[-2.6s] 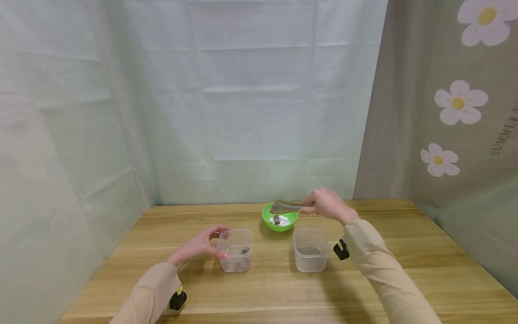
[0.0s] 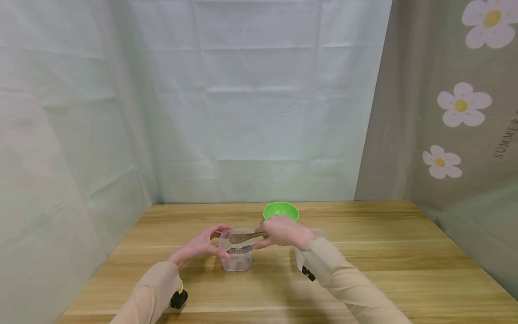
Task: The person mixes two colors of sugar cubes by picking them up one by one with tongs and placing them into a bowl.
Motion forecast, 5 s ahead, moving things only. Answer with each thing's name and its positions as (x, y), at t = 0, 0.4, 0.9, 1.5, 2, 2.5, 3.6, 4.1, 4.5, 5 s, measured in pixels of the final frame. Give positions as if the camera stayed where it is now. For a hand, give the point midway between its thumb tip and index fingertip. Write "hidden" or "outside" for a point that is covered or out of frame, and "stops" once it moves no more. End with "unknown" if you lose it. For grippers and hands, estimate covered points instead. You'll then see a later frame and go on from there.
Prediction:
metal tongs: (245, 242) (241, 245) (239, 247) (239, 248) (243, 243) (246, 237) (284, 211) (289, 210) stops
brown sugar cube: hidden hidden hidden hidden hidden (229, 245) (268, 213) (275, 213) (277, 218) hidden
right hand: (250, 247) (247, 250) (243, 252) (242, 251) (248, 247) (250, 238) (287, 213) (296, 216) stops

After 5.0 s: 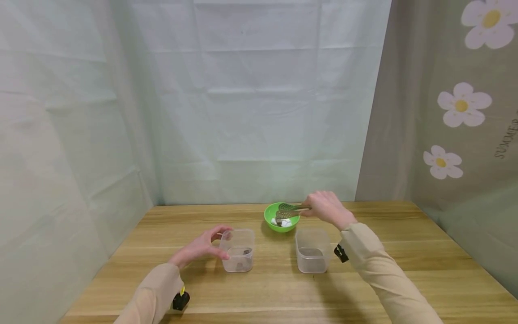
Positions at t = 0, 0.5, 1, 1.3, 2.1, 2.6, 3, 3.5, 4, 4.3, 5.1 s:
metal tongs: (291, 212) (279, 212) (262, 222) (253, 230) (246, 243) (246, 243) (242, 241) (246, 234) (252, 229) (258, 225) (286, 212)
brown sugar cube: (246, 252) (246, 252) (246, 252) (246, 252) hidden hidden hidden (234, 244) (237, 240) (244, 235) (274, 218)
right hand: (294, 216) (284, 217) (271, 225) (260, 230) (244, 240) (244, 236) (245, 236) (252, 235) (256, 232) (261, 228) (287, 214)

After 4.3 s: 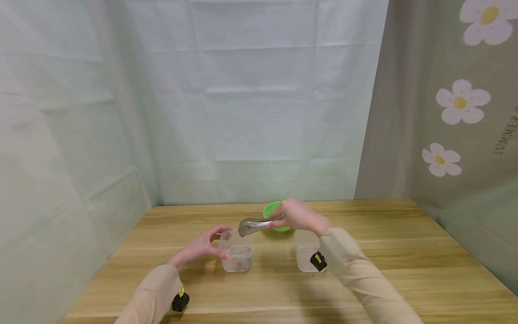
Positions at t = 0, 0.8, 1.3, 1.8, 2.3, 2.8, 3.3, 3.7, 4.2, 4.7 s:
metal tongs: (257, 225) (285, 211) (287, 212) (286, 210) (276, 213) (255, 224) (246, 242) (242, 248) stops
brown sugar cube: (242, 235) (273, 218) (276, 219) (278, 220) hidden hidden hidden hidden hidden hidden
right hand: (260, 228) (286, 214) (290, 216) (294, 216) (280, 218) (262, 228) (252, 243) (246, 248) (246, 244) (244, 248)

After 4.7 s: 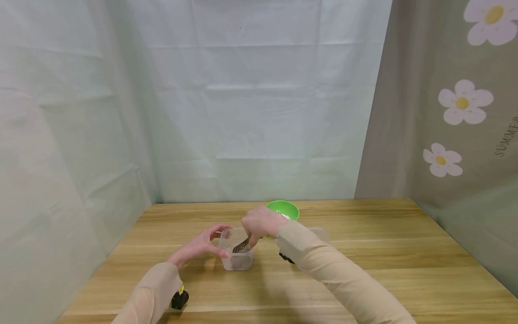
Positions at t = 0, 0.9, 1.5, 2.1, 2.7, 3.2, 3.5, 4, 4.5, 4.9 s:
metal tongs: (242, 246) (247, 236) (271, 219) (292, 207) (295, 204) (281, 210) (274, 213) (256, 225) (246, 235) (246, 239)
brown sugar cube: hidden (232, 246) (252, 225) (277, 212) (279, 216) hidden hidden hidden hidden hidden
right hand: (245, 246) (254, 235) (273, 221) (294, 211) (300, 212) (284, 213) (279, 219) (263, 226) (249, 229) (245, 233)

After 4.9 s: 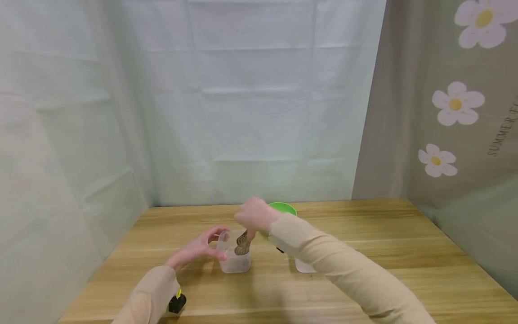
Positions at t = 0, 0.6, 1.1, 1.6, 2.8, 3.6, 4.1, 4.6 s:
metal tongs: (244, 241) (244, 245) (244, 248) (242, 242) (269, 215) (293, 206) (292, 205) (274, 212)
brown sugar cube: hidden hidden hidden (235, 253) (251, 223) (280, 214) (281, 221) hidden
right hand: (242, 235) (238, 235) (233, 238) (242, 235) (272, 217) (301, 211) (295, 211) (278, 216)

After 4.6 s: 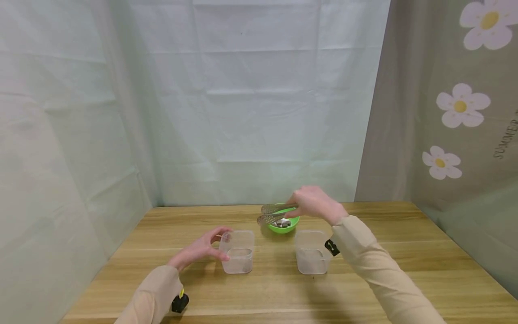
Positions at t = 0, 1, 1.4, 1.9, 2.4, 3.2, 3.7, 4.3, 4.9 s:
metal tongs: (275, 213) (247, 236) (243, 241) (244, 248) (246, 250) (247, 240) (248, 237) (269, 220) (292, 211)
brown sugar cube: hidden hidden hidden hidden hidden (237, 254) (236, 250) (253, 230) (279, 220)
right hand: (279, 218) (254, 233) (246, 235) (242, 240) (242, 243) (254, 238) (257, 235) (272, 223) (298, 215)

